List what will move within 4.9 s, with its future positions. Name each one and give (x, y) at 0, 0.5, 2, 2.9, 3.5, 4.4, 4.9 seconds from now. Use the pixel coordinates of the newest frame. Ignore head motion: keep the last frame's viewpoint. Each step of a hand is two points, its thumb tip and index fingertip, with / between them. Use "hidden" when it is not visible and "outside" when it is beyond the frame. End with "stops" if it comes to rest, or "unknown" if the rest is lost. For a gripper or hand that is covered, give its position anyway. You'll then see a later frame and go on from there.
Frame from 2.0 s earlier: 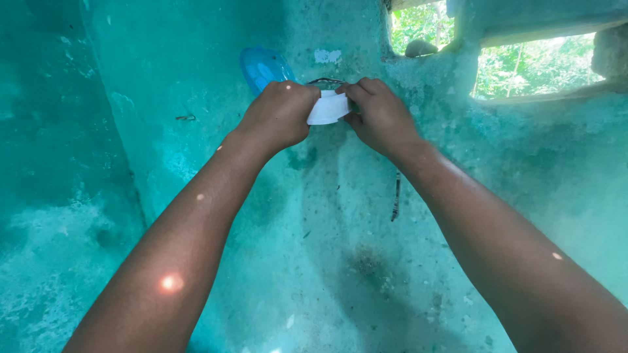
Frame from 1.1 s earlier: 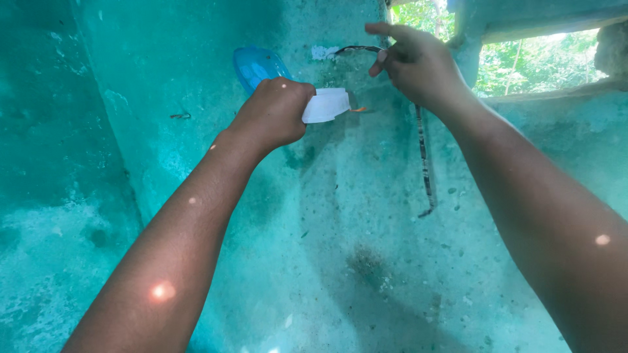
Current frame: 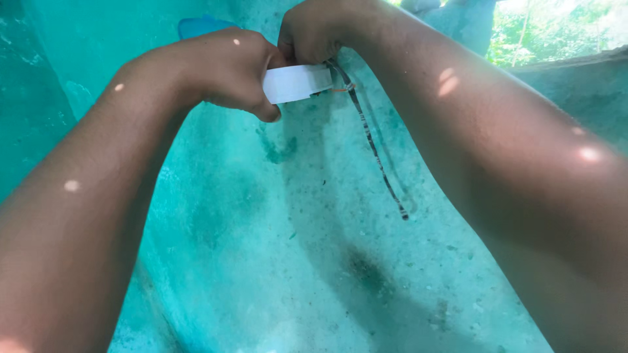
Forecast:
white soap dish with hinged blue lid: (289, 83) (274, 81) (273, 37) (207, 153) outside outside outside
black-and-white patterned string: (363, 120) (330, 127) (337, 97) (267, 147) (212, 316) outside outside
left hand: (269, 125)/(283, 91) (263, 128)/(269, 99) (247, 52)/(256, 30) (180, 188)/(185, 176) outside outside outside
right hand: (314, 65)/(293, 66) (295, 65)/(285, 65) (296, 42)/(277, 38) (209, 102)/(190, 87) (187, 316)/(183, 310) outside/(166, 352) outside

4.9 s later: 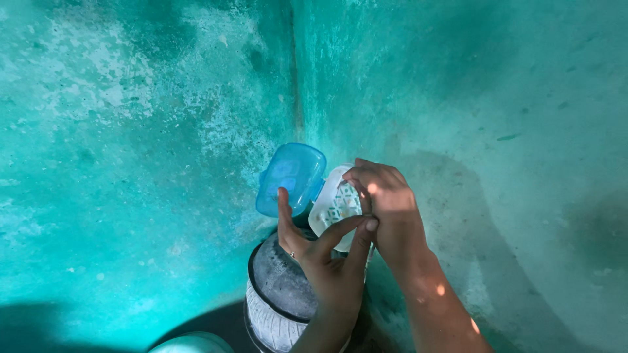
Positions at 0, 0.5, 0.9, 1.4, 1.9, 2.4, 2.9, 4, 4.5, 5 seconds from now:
white soap dish with hinged blue lid: (334, 206) (350, 208) (352, 203) (338, 197) (334, 194) (332, 195) (330, 196) (329, 192) (332, 193) (339, 190)
black-and-white patterned string: (371, 251) (386, 254) (390, 246) (377, 233) (370, 235) (363, 240) (366, 243) (364, 230) (370, 225) (371, 217)
left hand: (373, 226)/(361, 220) (303, 213)/(270, 201) (323, 207)/(334, 191) (331, 214)/(324, 189) (334, 213)/(327, 192) (337, 209)/(325, 189) (333, 205)/(317, 179) (323, 206)/(310, 178) (320, 203)/(321, 176) (296, 195)/(322, 184)
right hand: (357, 195)/(350, 176) (370, 183)/(367, 174) (373, 175)/(371, 169) (367, 175)/(366, 168) (348, 180)/(348, 170) (346, 180)/(345, 170) (345, 178)/(347, 172) (343, 182)/(343, 173) (334, 177)/(340, 171) (322, 188)/(334, 174)

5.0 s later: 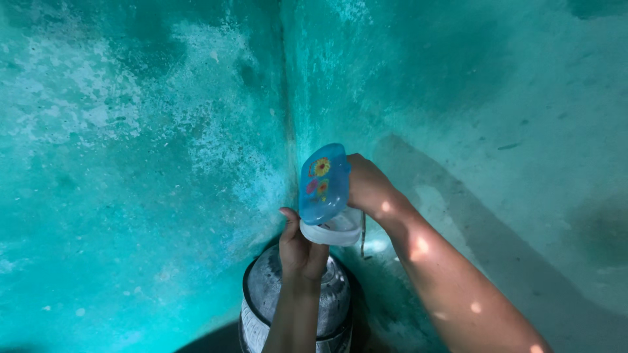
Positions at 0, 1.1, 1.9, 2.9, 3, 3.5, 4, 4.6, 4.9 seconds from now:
white soap dish with hinged blue lid: (329, 203) hidden hidden (334, 227) (335, 231) (347, 239) (376, 248) (359, 242) (351, 237)
black-and-white patterned string: (363, 227) hidden (369, 235) (374, 248) (399, 262) (414, 265) (413, 265) (412, 266) (409, 241)

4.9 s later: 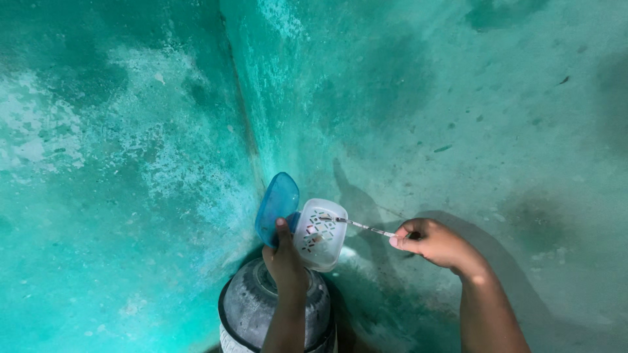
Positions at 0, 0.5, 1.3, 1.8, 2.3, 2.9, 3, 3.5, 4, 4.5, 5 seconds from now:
white soap dish with hinged blue lid: (317, 232) (318, 229) (347, 223) (349, 225) (349, 226) (342, 221) stops
black-and-white patterned string: (373, 229) (370, 201) (386, 190) (384, 193) (380, 194) (363, 187) (361, 186) (354, 182) (358, 183) (353, 210) (331, 205)
left hand: (279, 222)/(291, 219) (279, 225)/(295, 222) (338, 234)/(323, 206) (341, 234)/(325, 207) (344, 236)/(325, 210) (347, 233)/(324, 205) (346, 233)/(323, 207) (347, 247)/(328, 209) (330, 241)/(332, 216) (335, 237)/(336, 218) (315, 230)/(331, 213)
right hand: (392, 242)/(401, 246) (405, 222)/(397, 219) (379, 218)/(382, 211) (376, 219)/(378, 204) (370, 232)/(367, 217) (358, 217)/(363, 210) (356, 216)/(362, 208) (357, 223)/(355, 198) (356, 222)/(354, 213) (354, 215)/(355, 195) (372, 213)/(363, 194)

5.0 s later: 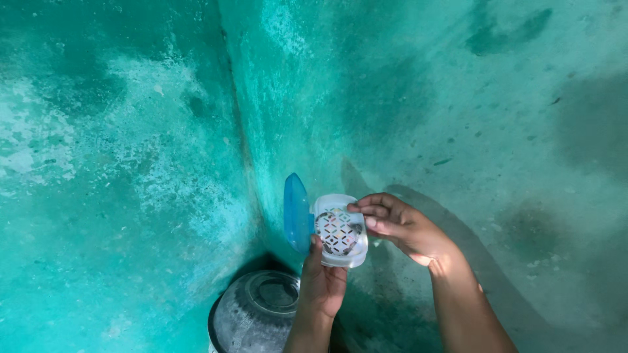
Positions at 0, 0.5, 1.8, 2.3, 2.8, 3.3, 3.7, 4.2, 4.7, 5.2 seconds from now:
white soap dish with hinged blue lid: (337, 229) (345, 233) (338, 249) (361, 228) (362, 238) (421, 223) (520, 96) outside outside outside
black-and-white patterned string: (329, 215) (330, 248) (327, 264) (369, 204) (368, 224) (428, 202) (546, 65) outside outside outside
left hand: (314, 240)/(328, 223) (307, 251)/(334, 235) (347, 263)/(340, 240) (340, 258)/(340, 252) (342, 275)/(334, 258) (338, 196)/(368, 188) (436, 48)/(475, 53) outside outside outside
right hand: (370, 222)/(360, 204) (374, 224)/(375, 201) (370, 231)/(361, 221) (396, 219)/(379, 206) (403, 218)/(389, 205) (480, 194)/(462, 170) outside outside outside outside

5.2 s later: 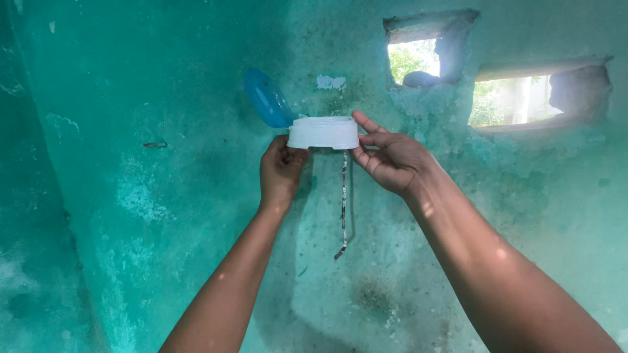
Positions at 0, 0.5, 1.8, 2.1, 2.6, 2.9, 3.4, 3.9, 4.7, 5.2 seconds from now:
white soap dish with hinged blue lid: (323, 132) (321, 137) (324, 135) (328, 137) (331, 137) (347, 144) (345, 146) (326, 122) (326, 126) (323, 139)
black-and-white patterned string: (344, 184) (344, 183) (349, 207) (345, 209) (339, 180) (338, 189) (344, 191) (332, 153) (352, 168) (348, 171)
left hand: (306, 149)/(302, 141) (305, 147)/(297, 139) (307, 154)/(304, 142) (322, 155)/(322, 161) (330, 153)/(331, 151) (338, 153)/(332, 162) (343, 155)/(333, 162) (348, 165)/(341, 167) (350, 173)/(352, 169) (349, 176)/(350, 173)
right hand: (364, 133)/(352, 117) (342, 166)/(342, 155) (350, 148)/(347, 154) (343, 151)/(341, 156) (338, 147)/(343, 153) (345, 148)/(351, 141) (350, 159)/(378, 128) (346, 125)/(333, 103) (347, 131)/(330, 107) (346, 155)/(331, 104)

